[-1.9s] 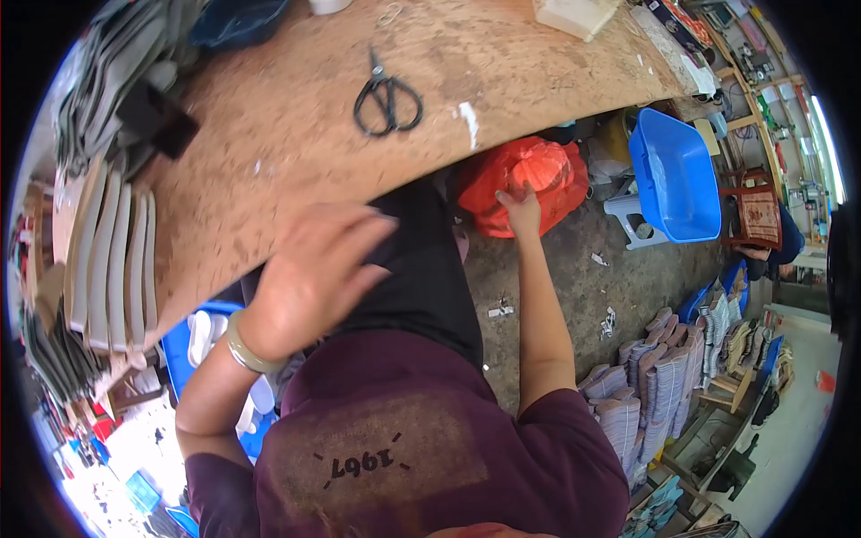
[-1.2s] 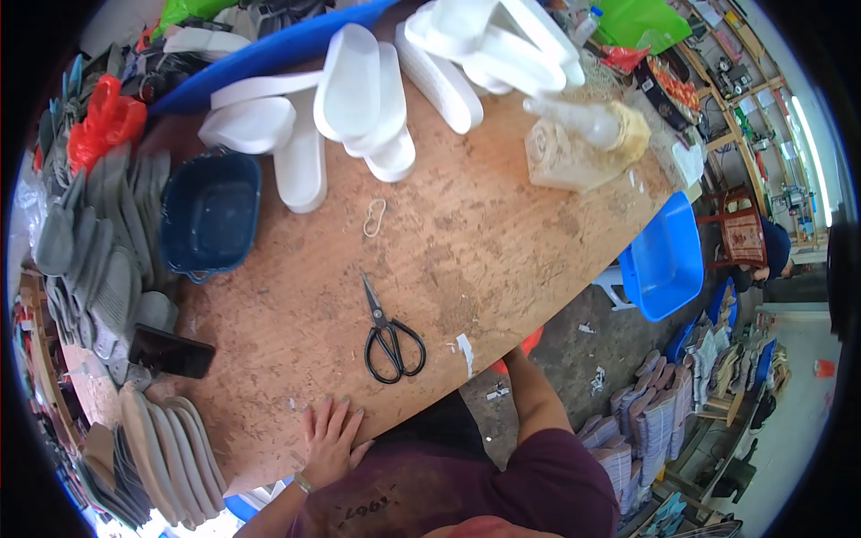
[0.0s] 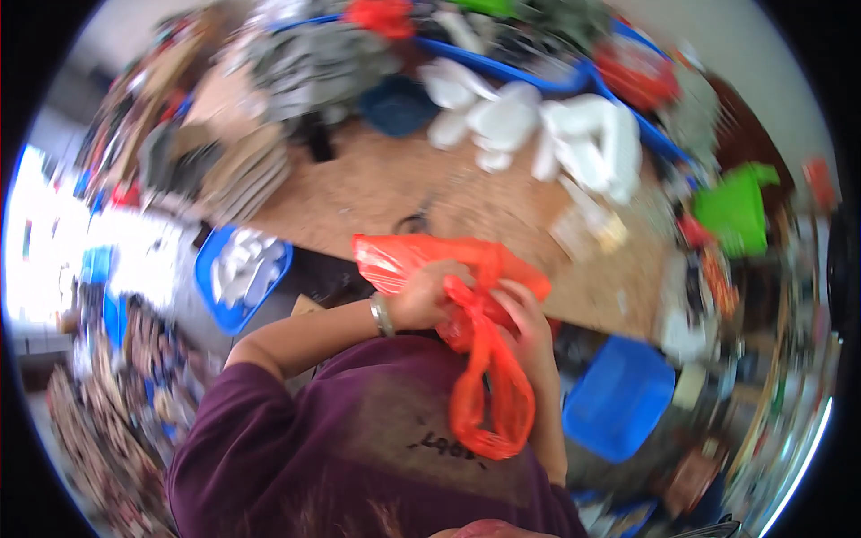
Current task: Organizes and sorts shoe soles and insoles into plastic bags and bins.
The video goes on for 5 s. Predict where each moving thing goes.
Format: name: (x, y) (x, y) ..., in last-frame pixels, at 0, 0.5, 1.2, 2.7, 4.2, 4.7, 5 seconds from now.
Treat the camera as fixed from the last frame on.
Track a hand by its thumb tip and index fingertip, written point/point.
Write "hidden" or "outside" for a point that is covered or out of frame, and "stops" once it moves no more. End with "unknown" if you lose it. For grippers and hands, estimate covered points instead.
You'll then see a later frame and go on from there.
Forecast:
red plastic bag: (464, 289) (353, 269) (331, 204) (206, 170) (204, 186) (223, 148) (179, 204)
thick stack of tan-lined white soles: (253, 182) (253, 182) (253, 182) (253, 182) (234, 105) (290, 214) (301, 216)
left hand: (459, 303)/(469, 288) (344, 299)/(344, 280) (253, 202)/(249, 194) (165, 252)/(175, 244) (175, 252)/(184, 247) (129, 227)/(172, 213) (126, 275)/(171, 220)
right hand: (495, 322)/(497, 291) (523, 254)/(522, 253) (460, 148)/(453, 133) (256, 111)/(265, 104) (327, 34)/(336, 27) (367, 153)/(365, 149) (364, 163)/(366, 157)

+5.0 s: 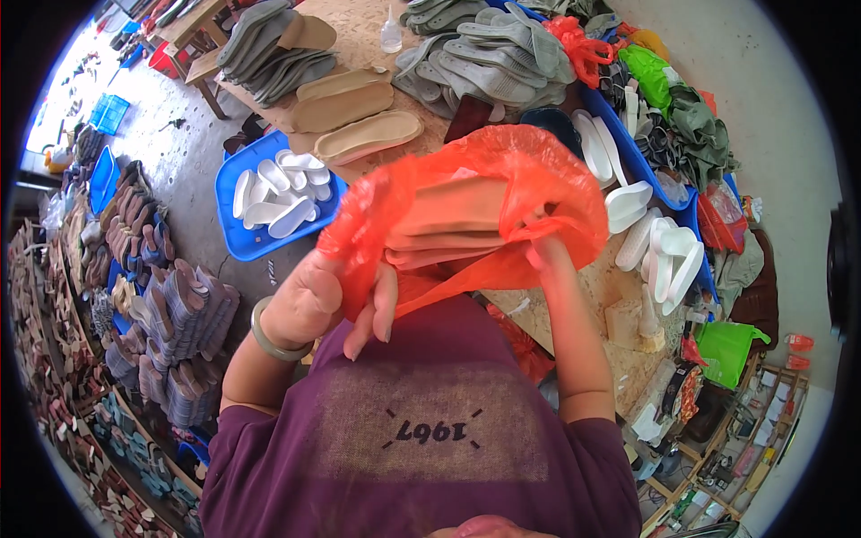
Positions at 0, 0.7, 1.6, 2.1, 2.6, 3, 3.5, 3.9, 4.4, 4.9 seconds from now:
red plastic bag: (471, 208) (397, 175) (370, 134) (338, 148) (340, 125) (349, 127) (341, 122) (367, 127) (485, 166) (545, 211)
thick stack of tan-lined white soles: (451, 219) (384, 195) (353, 148) (333, 150) (320, 140) hidden hidden hidden hidden hidden
small stack of tan-lined white soles: (369, 137) (364, 135) (388, 187) hidden hidden hidden hidden hidden hidden hidden
white sole with tan insole: (342, 85) (342, 85) (342, 85) (344, 84) (396, 190) hidden hidden hidden hidden hidden
white sole with loose tan insole: (342, 108) (342, 108) (342, 108) (342, 108) (342, 108) (350, 90) (354, 98) (368, 67) (678, 250) (623, 345)
left hand: (299, 269)/(381, 186) (269, 257)/(339, 216) (218, 195)/(316, 178) (224, 199)/(296, 217) (219, 177)/(293, 185) (227, 200)/(296, 211) (229, 201)/(291, 211) (246, 206)/(327, 209) (412, 39)/(450, 67) (614, 340)/(650, 303)
right hand: (530, 201)/(526, 190) (420, 126)/(439, 119) (495, 190)/(499, 166) (361, 103)/(354, 88) (439, 170)/(411, 163) (382, 82)/(383, 69) (396, 72)/(397, 74) (391, 49)/(391, 46) (748, 283)/(759, 289) (657, 358)/(665, 358)

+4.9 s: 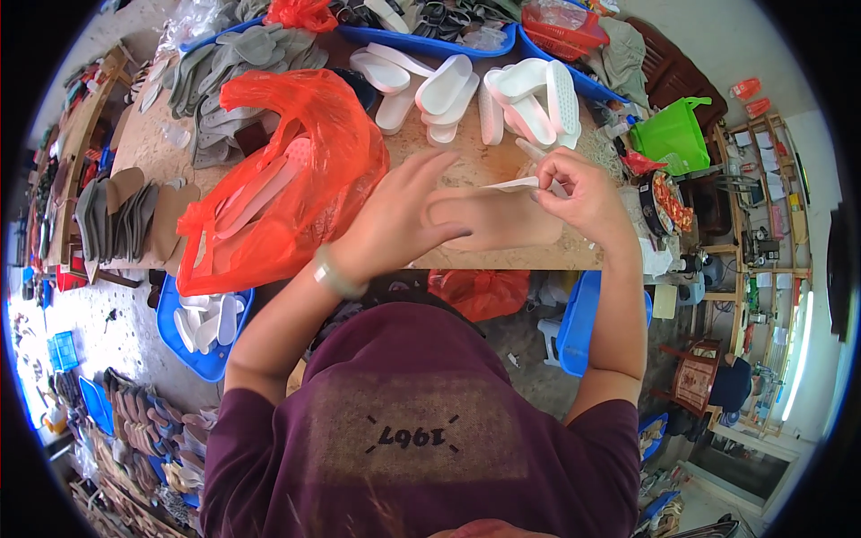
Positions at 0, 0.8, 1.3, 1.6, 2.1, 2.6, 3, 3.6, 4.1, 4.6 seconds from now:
white sole with loose tan insole: (491, 215) (451, 173) (414, 154) (409, 165) (418, 184) (429, 217) (432, 221) (424, 228) (427, 226) (423, 237)
left hand: (451, 224)/(449, 156) (444, 184)/(465, 147) (406, 171)/(422, 127) (410, 177)/(428, 133) (427, 196)/(434, 154) (446, 180)/(438, 151) (445, 168)/(441, 152) (447, 173)/(439, 158) (450, 177)/(451, 158) (444, 190)/(451, 163)
right hand: (545, 197)/(553, 191) (491, 199)/(504, 185) (471, 187)/(477, 159) (458, 177)/(458, 148) (471, 187)/(456, 177) (492, 160)/(508, 116) (472, 173)/(483, 138) (471, 177)/(479, 143) (471, 180)/(472, 151) (470, 183)/(468, 161)

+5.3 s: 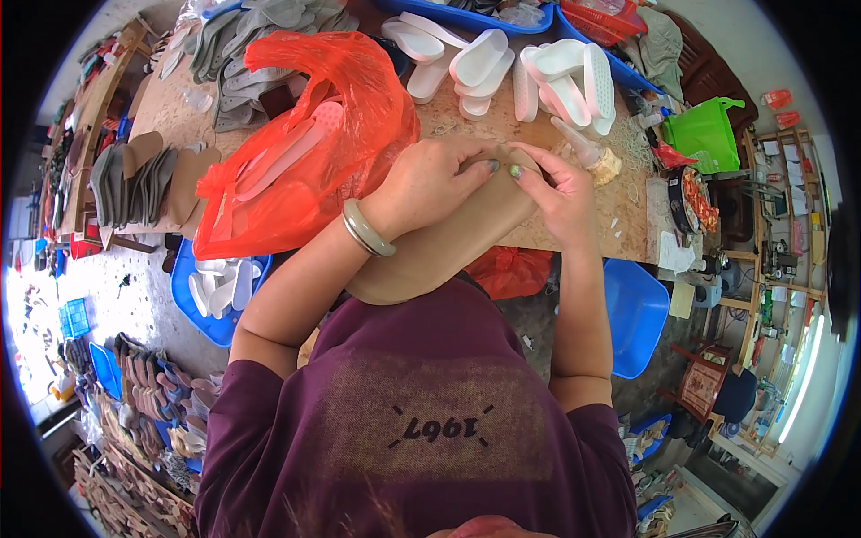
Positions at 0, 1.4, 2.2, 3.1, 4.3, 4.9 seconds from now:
white sole with loose tan insole: (448, 225) (444, 234) (444, 234) (460, 216) (422, 219) (378, 184)
left hand: (485, 168)/(491, 152) (478, 148)/(486, 167) (479, 169)/(471, 163) (488, 155)/(490, 158) (460, 175)/(457, 166) (385, 145)/(374, 129)
right hand: (518, 170)/(512, 146) (524, 159)/(519, 151) (523, 166)/(522, 151) (541, 159)/(539, 148) (509, 154)/(503, 149) (425, 176)/(418, 137)

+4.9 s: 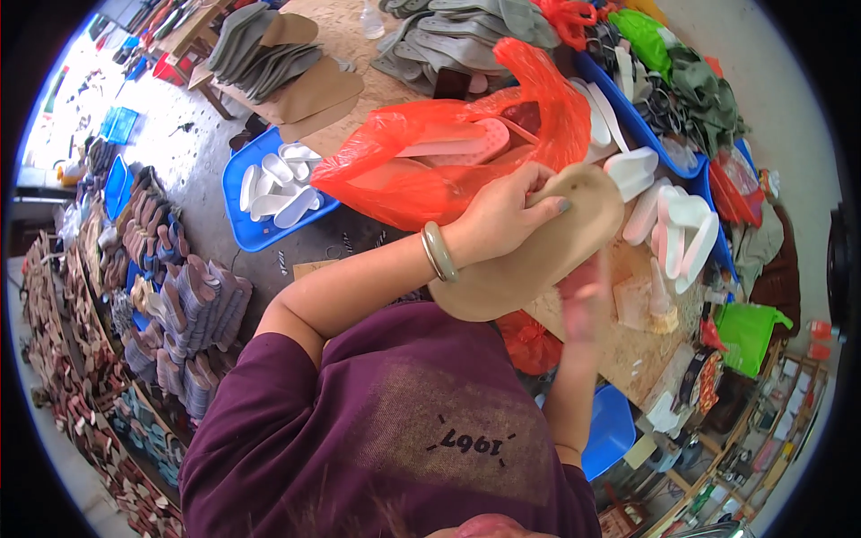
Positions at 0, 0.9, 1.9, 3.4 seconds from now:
red plastic bag: (451, 148) (460, 154) (511, 211) (510, 240)
left hand: (562, 222)/(555, 197) (302, 138)/(307, 138) (610, 306)/(657, 226) (559, 270)/(591, 256)
right hand: (572, 267)/(579, 227) (594, 120)/(623, 83) (660, 254)/(669, 233) (593, 246)/(580, 237)

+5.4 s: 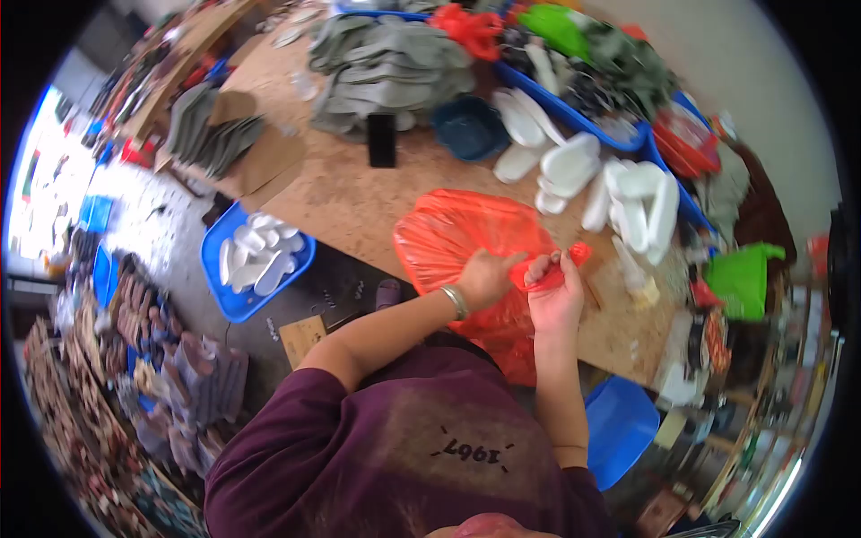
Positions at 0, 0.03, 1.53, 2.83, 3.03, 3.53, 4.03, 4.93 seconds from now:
red plastic bag: (474, 262) (475, 265) (511, 274) (514, 444) (507, 447) (488, 387) (537, 362) (556, 366)
left hand: (510, 282)/(523, 256) (510, 282)/(524, 256) (486, 241)/(496, 238) (509, 469)/(493, 471) (494, 462)/(474, 463) (481, 415)/(467, 422) (531, 385)/(535, 376) (604, 196)/(586, 183)
right hand: (571, 255)/(560, 262) (578, 259)/(565, 265) (494, 242)/(490, 223) (493, 452)/(501, 444) (479, 439)/(480, 434) (497, 402)/(502, 400) (539, 376)/(545, 371) (666, 263)/(654, 262)

